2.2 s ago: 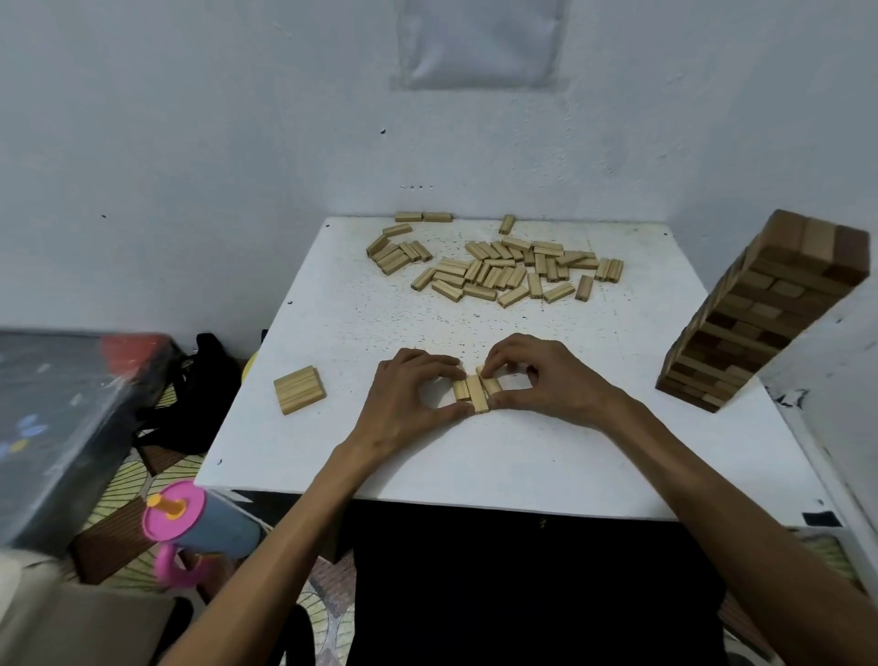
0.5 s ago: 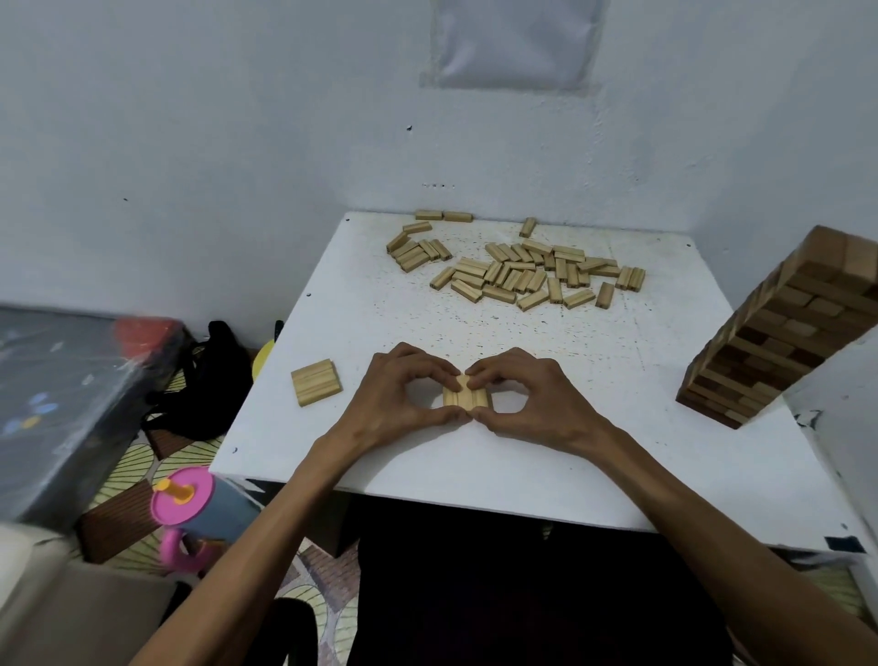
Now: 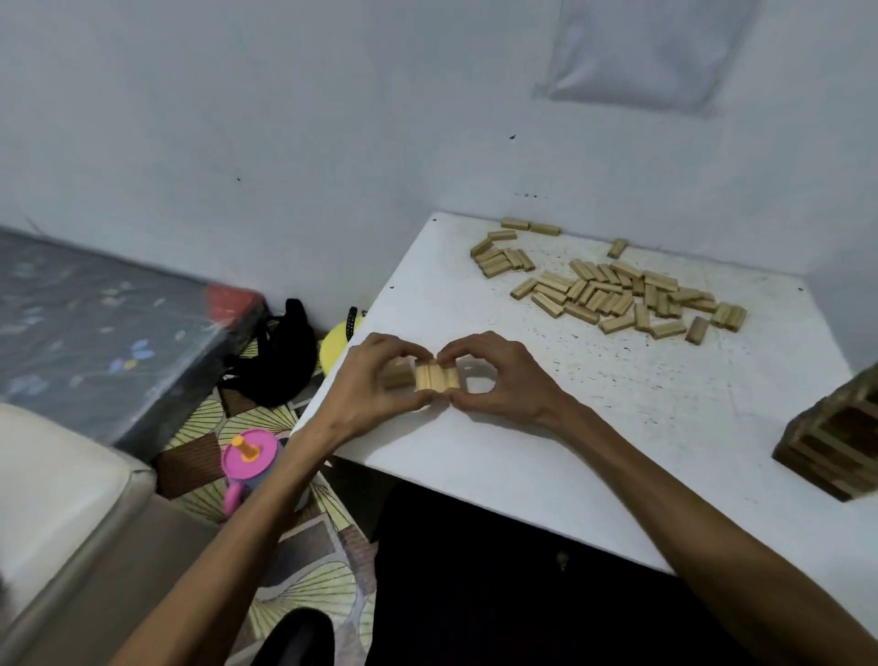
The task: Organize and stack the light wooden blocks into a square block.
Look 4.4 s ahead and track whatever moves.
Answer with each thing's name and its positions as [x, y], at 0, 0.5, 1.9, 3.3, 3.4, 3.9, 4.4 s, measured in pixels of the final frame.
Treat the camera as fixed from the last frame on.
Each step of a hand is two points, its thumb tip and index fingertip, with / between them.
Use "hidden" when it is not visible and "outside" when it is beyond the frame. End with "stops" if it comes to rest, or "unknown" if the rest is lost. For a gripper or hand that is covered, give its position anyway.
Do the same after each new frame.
row of three light wooden blocks: [436, 376] [385, 363] stops
left hand: [435, 391]/[430, 357] [386, 382]/[368, 333] [378, 373]/[364, 332] [389, 386]/[372, 338] [388, 387]/[372, 338] [389, 388]/[370, 338] [375, 368]/[368, 335]
right hand: [452, 392]/[444, 359] [399, 379]/[390, 344] [402, 382]/[394, 332] [400, 383]/[391, 335] [399, 383]/[390, 336] [401, 384]/[391, 332] [418, 358]/[407, 322]

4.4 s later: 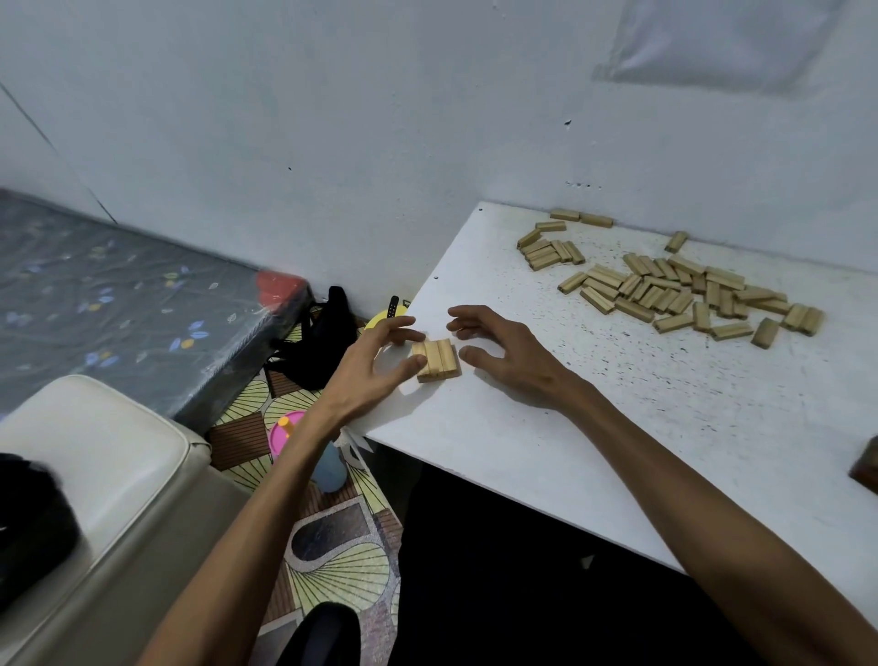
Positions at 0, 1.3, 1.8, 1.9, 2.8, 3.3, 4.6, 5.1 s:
light wooden block: [572, 282] [577, 282] [576, 286] [574, 287] [561, 307] [563, 370] [599, 386] [602, 387]
pair of light wooden blocks: [616, 305] [616, 305] [618, 302] [618, 302] [605, 302] [609, 389] [602, 405] [603, 404]
left hand: [423, 359]/[416, 325] [567, 298]/[569, 283] [568, 283]/[561, 294] [562, 286]/[559, 295] [551, 314]/[551, 319] [548, 378]/[547, 382] [585, 412]/[588, 370] [584, 409]/[591, 377]
right hand: [465, 350]/[456, 314] [641, 327]/[637, 304] [646, 324]/[644, 318] [644, 323]/[645, 318] [602, 314]/[604, 303] [613, 404]/[612, 380] [608, 421]/[605, 378] [606, 418]/[601, 374]

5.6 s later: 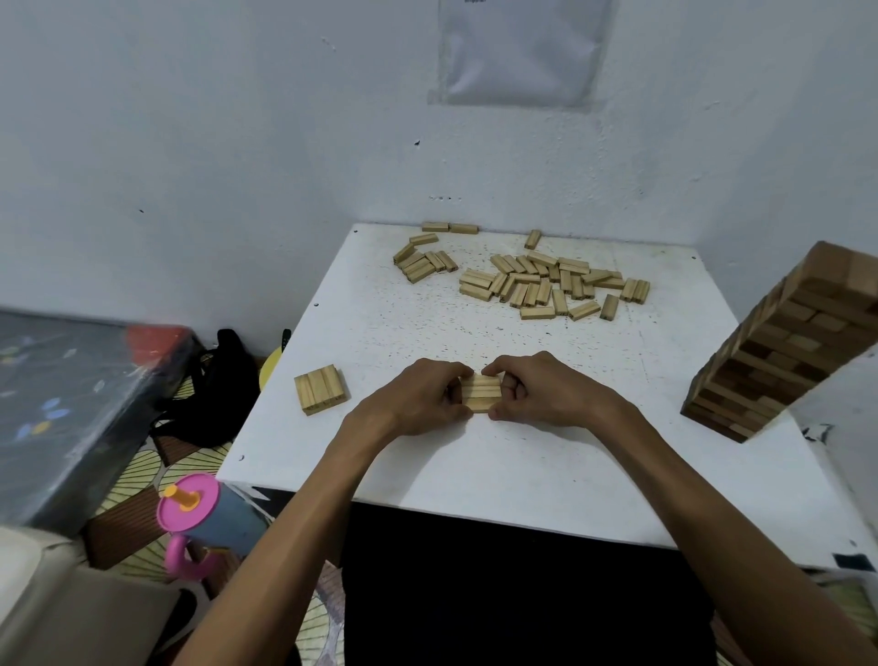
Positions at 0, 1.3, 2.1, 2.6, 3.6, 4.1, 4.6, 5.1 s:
light wooden block: [480, 380] [484, 382] [481, 381] [487, 383] [384, 372] [314, 372] stops
pair of light wooden blocks: [481, 397] [483, 398] [482, 398] [484, 398] [387, 388] [317, 388] stops
left hand: [466, 405]/[472, 378] [470, 409]/[468, 383] [477, 404]/[470, 378] [476, 408]/[476, 386] [377, 406]/[374, 379] [306, 411]/[302, 383] stops
right hand: [490, 410]/[482, 373] [491, 410]/[485, 375] [492, 409]/[486, 376] [492, 409]/[486, 376] [406, 401]/[399, 375] [342, 395]/[329, 373] stops

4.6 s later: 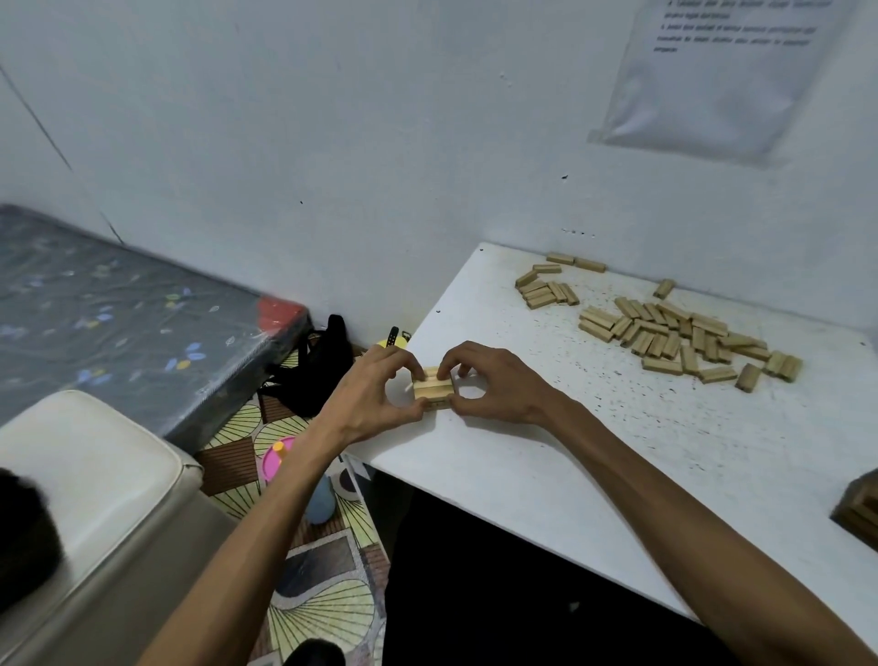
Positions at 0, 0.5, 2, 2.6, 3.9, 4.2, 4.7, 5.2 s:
left hand: [423, 407]/[421, 381] [425, 406]/[424, 378] [408, 355]/[395, 342] [400, 347]/[408, 366] [401, 329]/[409, 327] [397, 328]/[408, 327] [426, 384]/[412, 347] [432, 406]/[412, 352]
right hand: [453, 400]/[444, 377] [455, 399]/[446, 377] [465, 353]/[465, 342] [458, 344]/[461, 367] [452, 322]/[434, 323] [460, 323]/[436, 324] [454, 380]/[456, 340] [456, 397]/[454, 350]

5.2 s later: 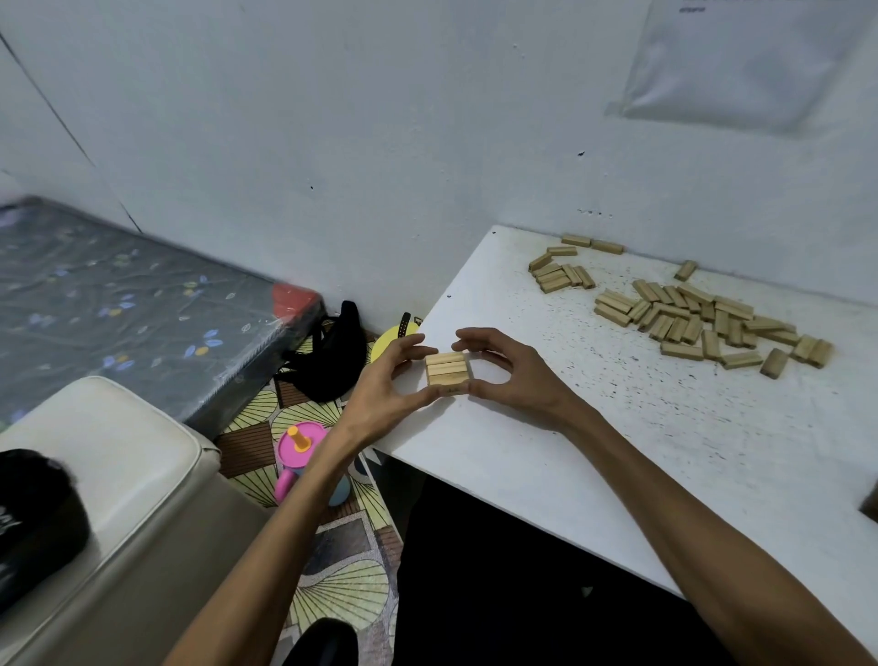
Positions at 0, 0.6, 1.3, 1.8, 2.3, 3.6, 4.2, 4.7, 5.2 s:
left hand: [442, 392]/[422, 338] [439, 390]/[422, 339] [441, 398]/[422, 340] [440, 402]/[421, 340] [441, 395]/[422, 341] [419, 318]/[418, 315] [413, 316]/[416, 314] [437, 381]/[420, 334] [435, 391]/[422, 340]
right hand: [467, 383]/[464, 336] [468, 380]/[464, 340] [468, 392]/[461, 341] [465, 394]/[463, 339] [466, 388]/[468, 337] [460, 317]/[449, 310] [464, 320]/[454, 310] [470, 380]/[473, 328] [469, 382]/[471, 333]

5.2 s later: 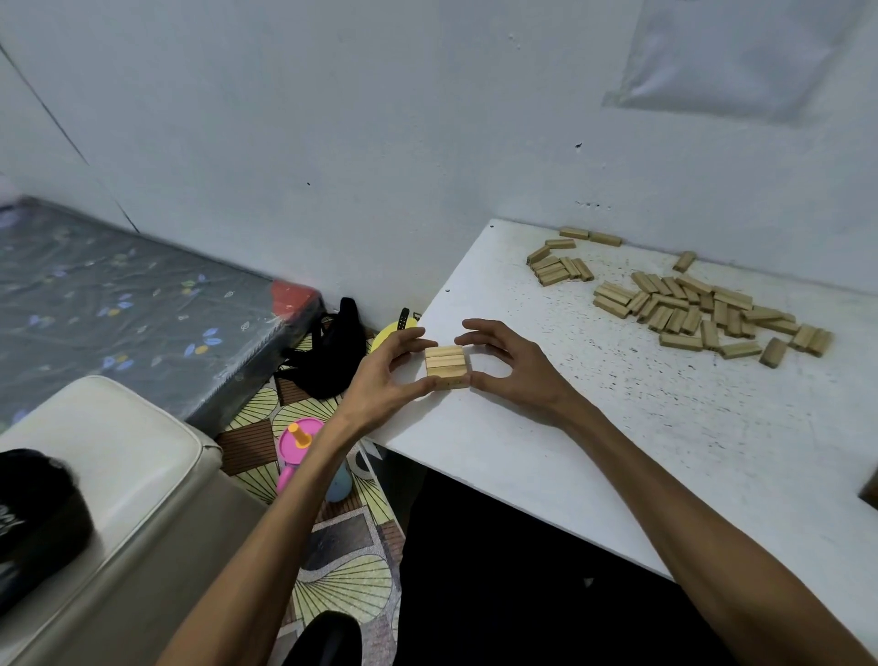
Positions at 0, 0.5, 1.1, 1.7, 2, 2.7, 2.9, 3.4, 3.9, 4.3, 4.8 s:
light wooden block: [680, 341] [680, 341] [680, 341] [680, 341] [694, 342] [659, 343] [658, 344] [650, 345] [646, 348] [626, 368] [580, 398]
pair of light wooden blocks: [727, 343] [727, 343] [727, 343] hidden hidden [728, 323] [722, 324] [711, 324] [713, 329] [719, 369] [629, 428]
left hand: [435, 385]/[421, 334] [443, 382]/[420, 331] [502, 343]/[498, 309] [654, 352]/[654, 326] [678, 360]/[684, 343] [648, 344]/[650, 339] [645, 344]/[649, 340] [635, 344]/[642, 341] [632, 351]/[640, 348] [607, 370]/[617, 369] [561, 406]/[568, 402]
right hand: [468, 376]/[470, 326] [467, 373]/[469, 326] [543, 353]/[544, 314] [704, 364]/[709, 329] [767, 374]/[735, 338] [734, 327]/[731, 323] [713, 325]/[725, 325] [716, 338]/[723, 327] [709, 343]/[712, 332] [713, 382]/[718, 365] [624, 438]/[628, 424]

